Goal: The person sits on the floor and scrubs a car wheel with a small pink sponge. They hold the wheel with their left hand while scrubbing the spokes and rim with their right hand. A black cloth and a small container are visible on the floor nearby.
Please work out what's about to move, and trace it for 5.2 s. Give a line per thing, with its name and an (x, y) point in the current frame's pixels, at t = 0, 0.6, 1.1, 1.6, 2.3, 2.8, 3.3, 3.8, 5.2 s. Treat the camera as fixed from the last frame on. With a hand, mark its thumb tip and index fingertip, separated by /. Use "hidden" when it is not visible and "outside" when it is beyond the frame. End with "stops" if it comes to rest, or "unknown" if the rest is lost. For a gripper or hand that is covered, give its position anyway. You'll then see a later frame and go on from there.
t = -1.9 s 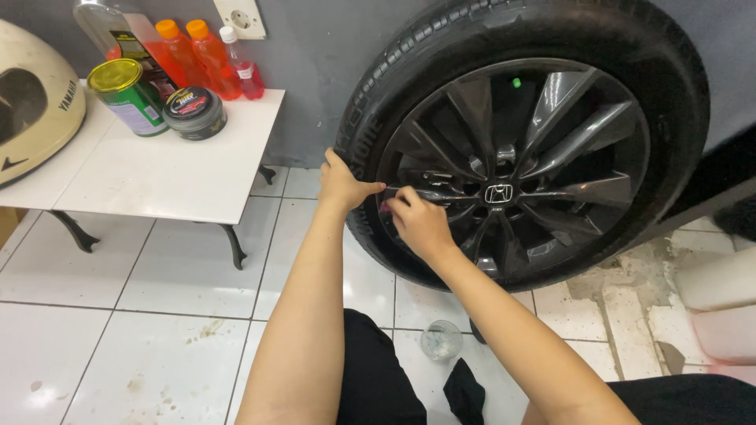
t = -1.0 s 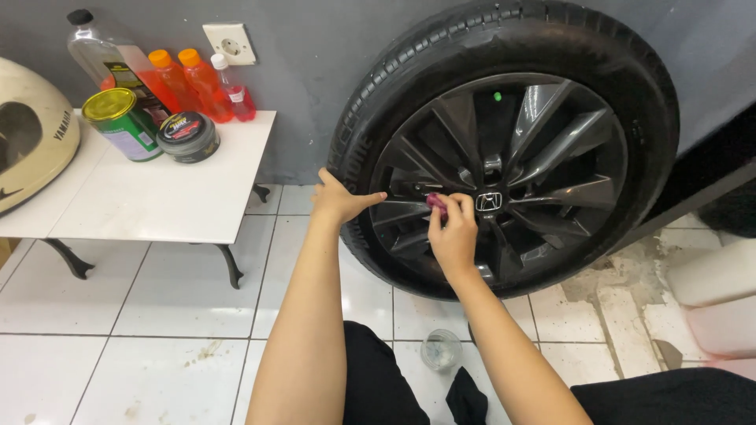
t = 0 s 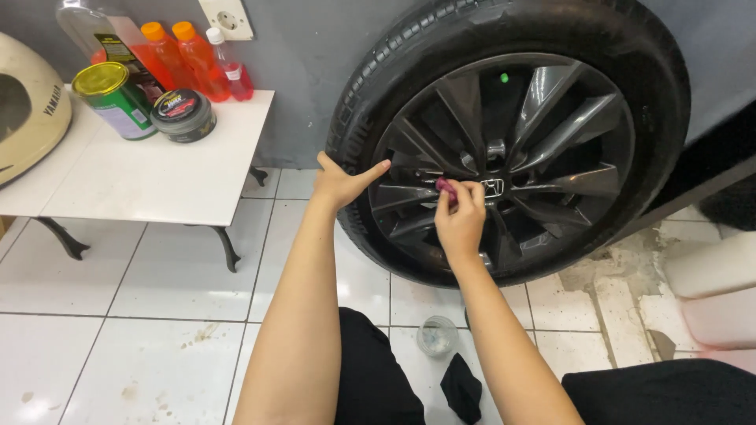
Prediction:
small pink sponge: (445, 188) (416, 216) (435, 213) (394, 234) (398, 234) (396, 231) (391, 235) (402, 235) (398, 226)
right hand: (440, 197)/(442, 188) (420, 222)/(420, 212) (433, 222)/(432, 217) (403, 239)/(397, 232) (395, 247)/(392, 235) (395, 237)/(395, 228) (395, 234)/(395, 230) (403, 234)/(406, 230) (401, 226)/(399, 221)

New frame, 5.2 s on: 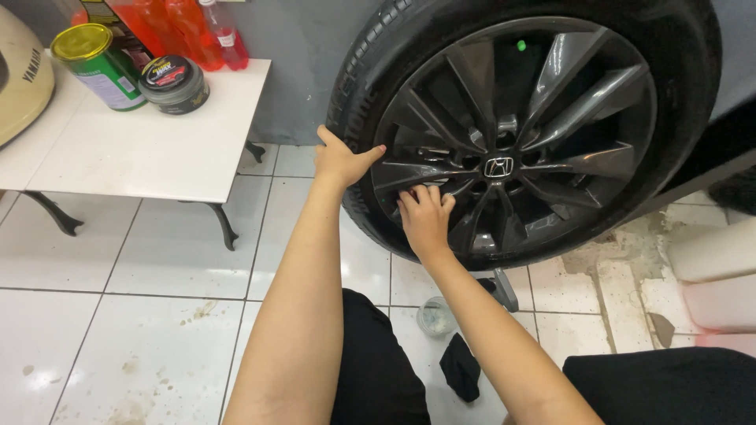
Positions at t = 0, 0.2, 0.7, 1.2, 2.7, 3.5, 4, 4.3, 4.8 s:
small pink sponge: (402, 202) (399, 210) (408, 200) (409, 201) (435, 197) (452, 195) (431, 210) (436, 197) (392, 221)
right hand: (404, 202)/(403, 197) (399, 209)/(398, 202) (405, 202)/(406, 196) (406, 204)/(409, 199) (428, 203)/(429, 196) (444, 203)/(445, 194) (429, 217)/(430, 207) (433, 209)/(432, 199) (397, 227)/(396, 222)

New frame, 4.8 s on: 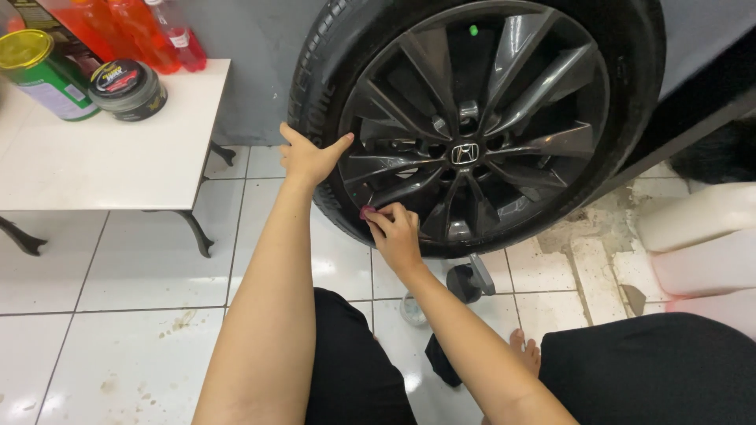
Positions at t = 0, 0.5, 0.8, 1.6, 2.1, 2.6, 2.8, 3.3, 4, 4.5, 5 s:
small pink sponge: (367, 214) (438, 182) (405, 218) (412, 206) (417, 229) (438, 245) (453, 248) (454, 242) (460, 238) (416, 221) (397, 224)
left hand: (353, 132)/(283, 126) (359, 126)/(282, 125) (356, 128)/(286, 125) (357, 129)/(288, 127) (354, 129)/(286, 127) (357, 109)/(274, 88) (382, 90)/(300, 60) (393, 86)/(314, 56) (379, 93)/(300, 66) stops
right hand: (373, 220)/(371, 214) (432, 187)/(436, 179) (408, 220)/(414, 214) (401, 216)/(407, 213) (413, 233)/(417, 230) (433, 246)/(439, 244) (447, 246)/(454, 245) (451, 241)/(457, 237) (455, 235)/(462, 234) (416, 229)/(417, 221) (401, 228)/(399, 221)

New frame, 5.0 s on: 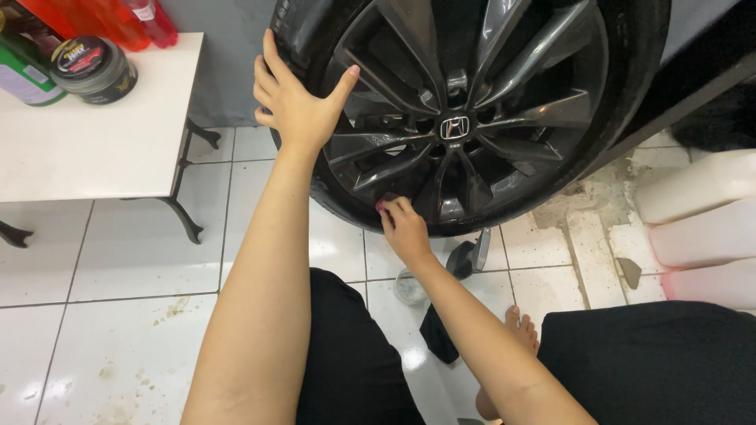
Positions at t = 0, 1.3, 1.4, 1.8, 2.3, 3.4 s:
small pink sponge: (383, 207) (395, 200) (394, 200) (412, 205) hidden hidden
left hand: (356, 69)/(267, 36) (356, 72)/(267, 37) (356, 71)/(267, 36) (354, 78)/(269, 35) (353, 83)/(268, 37) (417, 161)/(395, 152)
right hand: (386, 210)/(384, 203) (394, 200)/(396, 200) (396, 203)/(397, 204) (427, 219)/(424, 221) (473, 212)/(458, 214) (523, 192)/(503, 194)

